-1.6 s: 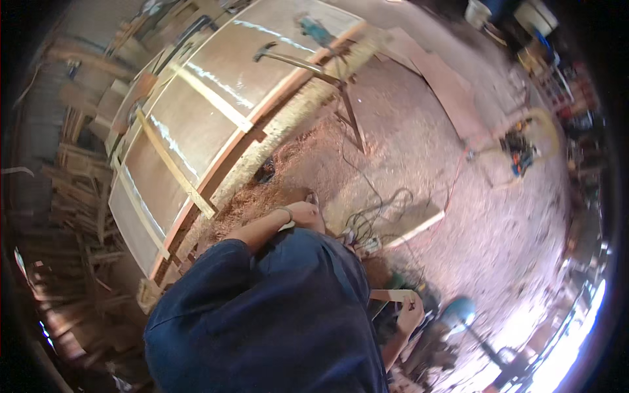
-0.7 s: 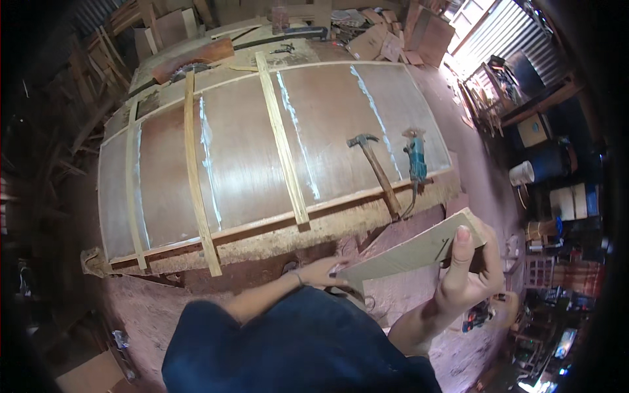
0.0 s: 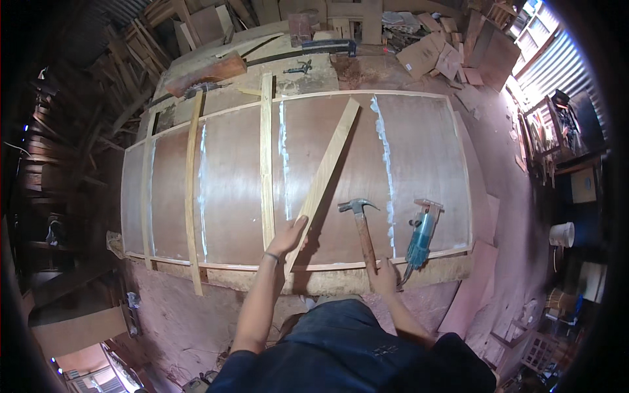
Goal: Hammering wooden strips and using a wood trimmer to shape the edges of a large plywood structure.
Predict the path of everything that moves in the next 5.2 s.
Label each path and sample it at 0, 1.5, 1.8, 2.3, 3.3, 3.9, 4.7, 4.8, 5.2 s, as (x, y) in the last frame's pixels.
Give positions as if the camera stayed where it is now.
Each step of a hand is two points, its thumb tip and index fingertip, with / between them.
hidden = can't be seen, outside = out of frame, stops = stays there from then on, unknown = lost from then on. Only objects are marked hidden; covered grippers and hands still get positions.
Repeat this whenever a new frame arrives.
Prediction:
pale wooden strip: (325, 175) (252, 151) (209, 190) (263, 214) (327, 134) (333, 138) (351, 159) (356, 173) (368, 178)
claw hammer with wooden handle: (365, 236) (391, 214) (385, 225) (374, 261) (379, 252) (365, 102) (371, 241) (372, 240) (379, 237)
left hand: (303, 213)/(308, 227) (252, 134)/(260, 137) (197, 182)/(204, 167) (247, 231)/(252, 221) (325, 128)/(332, 125) (320, 238)/(300, 228) (341, 241)/(330, 232) (348, 242)/(344, 239) (352, 183)/(380, 193)
right hand: (369, 266)/(379, 256) (380, 235)/(383, 235) (378, 247)/(378, 249) (362, 279)/(365, 280) (380, 281)/(381, 279) (373, 128)/(378, 119) (365, 265)/(374, 262) (366, 267)/(376, 265) (369, 269)/(377, 267)

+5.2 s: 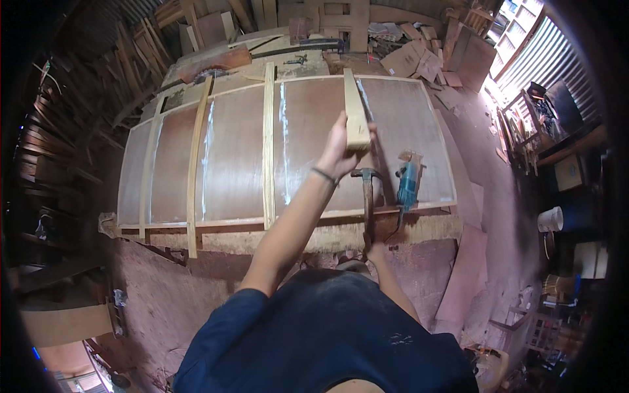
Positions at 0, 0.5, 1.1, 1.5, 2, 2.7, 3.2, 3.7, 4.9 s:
pale wooden strip: (354, 106) (340, 114) (363, 121) (334, 157) (349, 140) (349, 136) (350, 140) (354, 151) (352, 151)
claw hammer with wooden handle: (369, 204) (358, 218) (368, 220) (375, 212) (383, 200) (388, 193) stops
left hand: (342, 110)/(364, 117) (339, 113)/(363, 116) (352, 121)/(378, 129) (325, 210)/(333, 219) (349, 201)/(355, 213) (357, 197)/(359, 211) (354, 199)/(355, 210) (358, 222)/(357, 223) (356, 220)/(359, 222)
right hand: (362, 234)/(369, 235) (351, 246)/(359, 243) (352, 249)/(359, 245) (369, 237)/(373, 241) (381, 227)/(387, 231) (390, 222)/(394, 227) stops

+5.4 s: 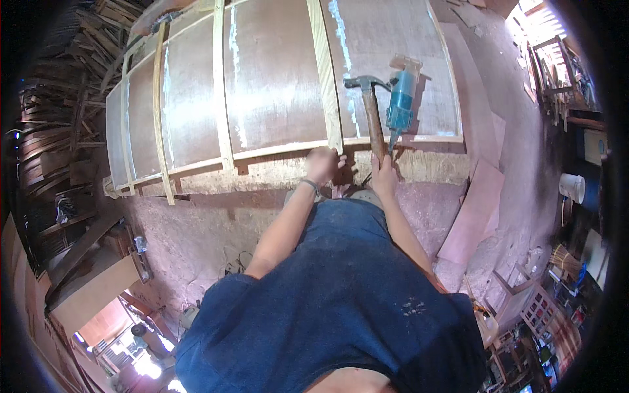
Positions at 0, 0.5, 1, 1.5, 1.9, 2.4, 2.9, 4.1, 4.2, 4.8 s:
pale wooden strip: (325, 64) (324, 55) (326, 60) (326, 63) (325, 63) (326, 63) (326, 65) (328, 62) (326, 61) (320, 41)
claw hammer with wooden handle: (374, 120) (374, 123) (375, 121) (374, 122) (374, 122) (374, 122) (386, 172) (369, 161) (375, 162) (372, 142)
left hand: (334, 148)/(338, 150) (334, 149)/(338, 150) (335, 147)/(339, 148) (334, 148)/(339, 148) (334, 148)/(339, 148) (335, 147)/(340, 149) (337, 147)/(342, 149) (338, 145)/(344, 150) (337, 147)/(339, 155) (330, 48)/(310, 37)
right hand: (373, 156)/(381, 158) (373, 156)/(381, 160) (374, 155)/(382, 158) (373, 156)/(381, 159) (373, 156)/(381, 158) (366, 162)/(368, 165) (368, 175)/(368, 168) (368, 176)/(373, 175) (371, 174)/(375, 173) (369, 154)/(379, 152)

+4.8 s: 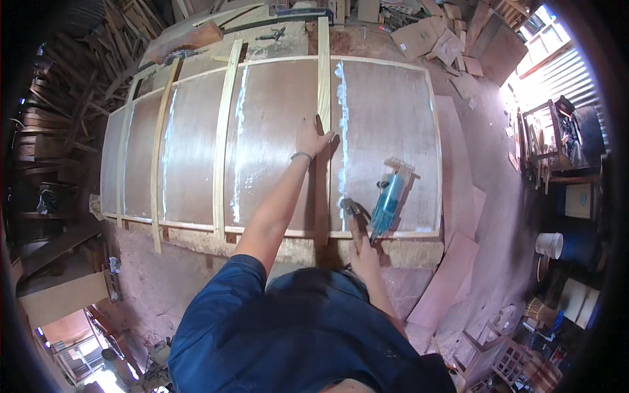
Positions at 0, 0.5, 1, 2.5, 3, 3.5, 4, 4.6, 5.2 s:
pale wooden strip: (323, 123) (326, 106) (325, 105) (326, 104) (325, 99) (324, 94) (322, 94) (325, 97) (311, 107)
claw hammer with wooden handle: (356, 232) (357, 229) (356, 232) (359, 234) (372, 122) (345, 68) (348, 71) (350, 75) (430, 144)
left hand: (332, 133)/(315, 117) (331, 127)/(318, 110) (332, 128)/(320, 110) (335, 126)/(322, 109) (335, 123)/(323, 110) (337, 124)/(325, 111) (337, 123)/(325, 110) (337, 123)/(325, 110) (328, 118)/(324, 110)
right hand: (351, 244)/(360, 241) (352, 242)/(360, 242) (353, 244)/(361, 244) (353, 246)/(362, 244) (366, 132)/(370, 136) (336, 66)/(346, 67) (342, 72)/(351, 72) (342, 73)/(352, 76) (433, 155)/(438, 153)

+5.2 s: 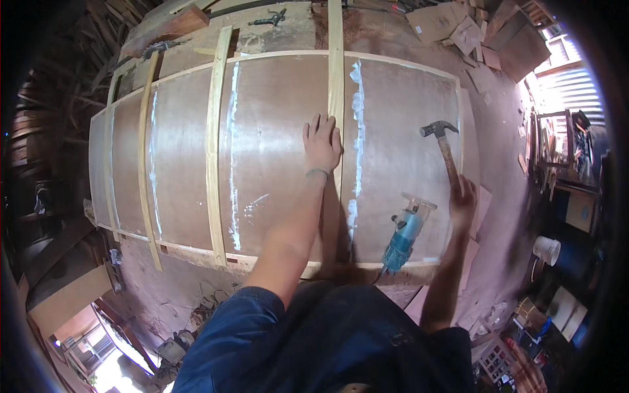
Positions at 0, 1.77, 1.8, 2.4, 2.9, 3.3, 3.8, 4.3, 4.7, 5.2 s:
teal corded wood trimmer: (404, 239) (183, 353) (180, 355) (123, 308) (126, 277) (107, 256) (98, 224) (105, 224) (111, 225) (114, 218)
left hand: (335, 130)/(330, 117) (202, 343)/(175, 336) (196, 343)/(171, 336) (124, 327)/(104, 308) (95, 284)/(90, 274) (90, 273)/(79, 247) (98, 235)/(95, 210) (116, 212)/(107, 190) (117, 214)/(107, 192) unknown
right hand: (452, 182)/(456, 179) (186, 340)/(182, 337) (188, 340)/(186, 337) (184, 291)/(184, 269) (145, 272)/(153, 253) (115, 261)/(122, 244) (113, 225)/(115, 218) (116, 220)/(122, 210) (119, 225)/(122, 217) (112, 221)/(114, 215)

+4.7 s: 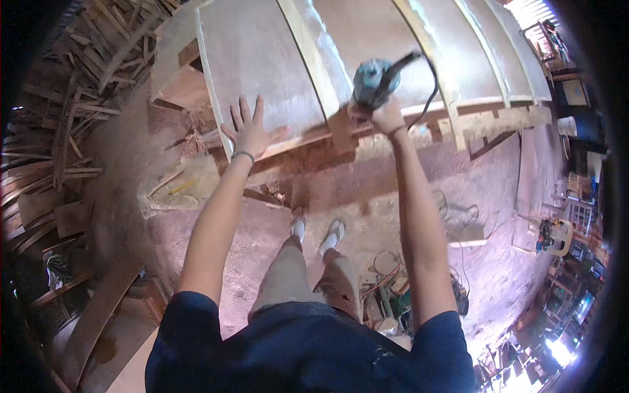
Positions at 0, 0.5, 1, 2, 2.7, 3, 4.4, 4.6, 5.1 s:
teal corded wood trimmer: (371, 86) (369, 79) (372, 95) (384, 79) (368, 45) (363, 34) outside outside outside
right hand: (352, 110)/(360, 94) (353, 93)/(357, 82) (360, 100)/(360, 96) (360, 93)/(370, 82) (345, 59)/(355, 50) (342, 50)/(350, 41) outside outside outside

